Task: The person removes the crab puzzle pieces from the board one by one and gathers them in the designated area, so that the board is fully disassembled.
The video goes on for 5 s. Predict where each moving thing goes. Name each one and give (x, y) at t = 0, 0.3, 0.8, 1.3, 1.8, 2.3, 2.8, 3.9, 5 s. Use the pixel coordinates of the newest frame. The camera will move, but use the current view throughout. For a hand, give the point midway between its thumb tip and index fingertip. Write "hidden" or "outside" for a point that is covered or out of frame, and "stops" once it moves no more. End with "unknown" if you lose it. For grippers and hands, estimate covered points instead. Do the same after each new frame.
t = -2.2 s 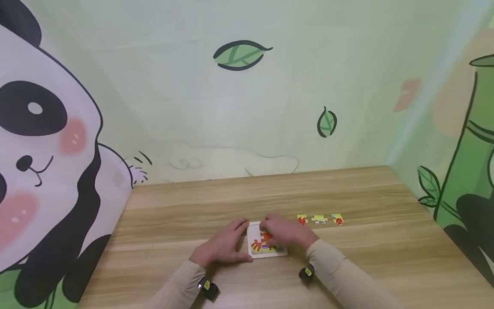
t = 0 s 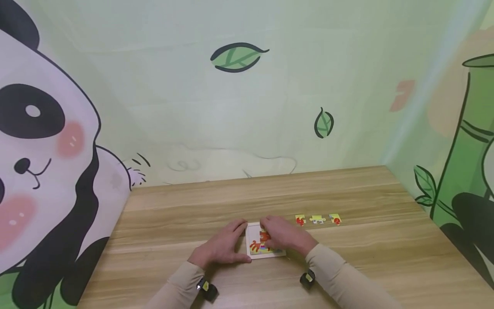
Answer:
orange crab body center puzzle piece: (264, 237) (265, 236) (266, 234) (268, 233) (268, 232) (268, 232) (273, 229) (292, 225) (318, 227)
right hand: (259, 231) (261, 233) (262, 234) (261, 233) (260, 231) (261, 230) (266, 226) (283, 221) (306, 225)

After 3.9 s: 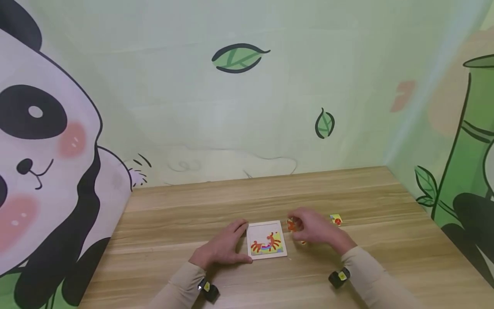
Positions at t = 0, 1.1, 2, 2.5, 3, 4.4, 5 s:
orange crab body center puzzle piece: (293, 225) (318, 228) (328, 234) (328, 235) (325, 237) hidden hidden
right hand: (284, 221) (307, 226) (317, 231) (318, 232) (319, 233) (299, 224) (289, 224)

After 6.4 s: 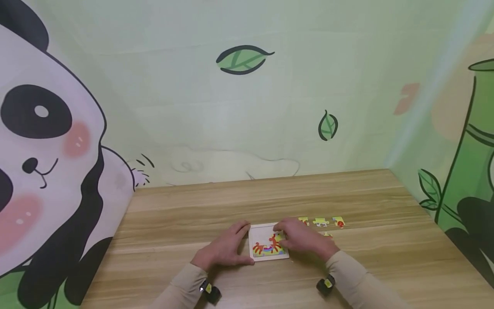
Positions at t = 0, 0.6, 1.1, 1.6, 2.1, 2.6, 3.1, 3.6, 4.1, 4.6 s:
yellow and orange crab side puzzle piece: (276, 239) (276, 239) (276, 239) (276, 239) (275, 239) (276, 239) (278, 236) (281, 235) (284, 233) (290, 230)

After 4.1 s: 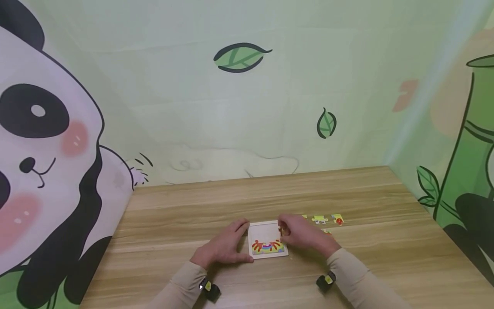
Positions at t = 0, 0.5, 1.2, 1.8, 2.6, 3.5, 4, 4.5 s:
yellow and orange crab side puzzle piece: (283, 231) (289, 227) (302, 227) (310, 227) (326, 229) (338, 233) (344, 234) (347, 235)
right hand: (275, 228) (280, 226) (292, 224) (299, 225) (312, 226) (325, 228) (331, 229) (334, 230)

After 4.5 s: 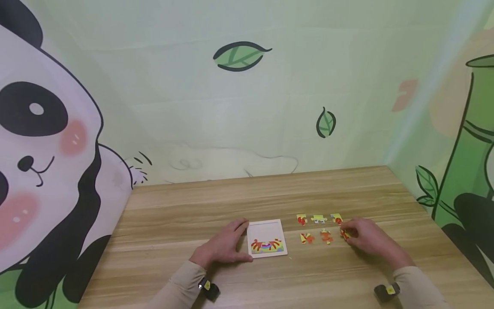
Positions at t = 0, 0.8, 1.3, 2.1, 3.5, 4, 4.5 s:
right hand: (333, 230) (334, 232) (334, 232) (324, 226) (278, 228) (269, 231) (263, 234)

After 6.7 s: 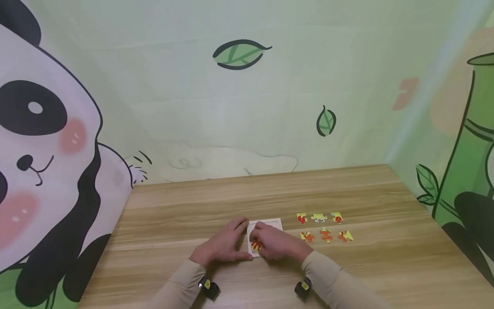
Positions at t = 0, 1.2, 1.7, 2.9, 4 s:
crab legs corner puzzle piece: (256, 245) (258, 244) (258, 244) (279, 241) (307, 250)
right hand: (254, 240) (252, 240) (250, 241) (270, 238) (297, 246)

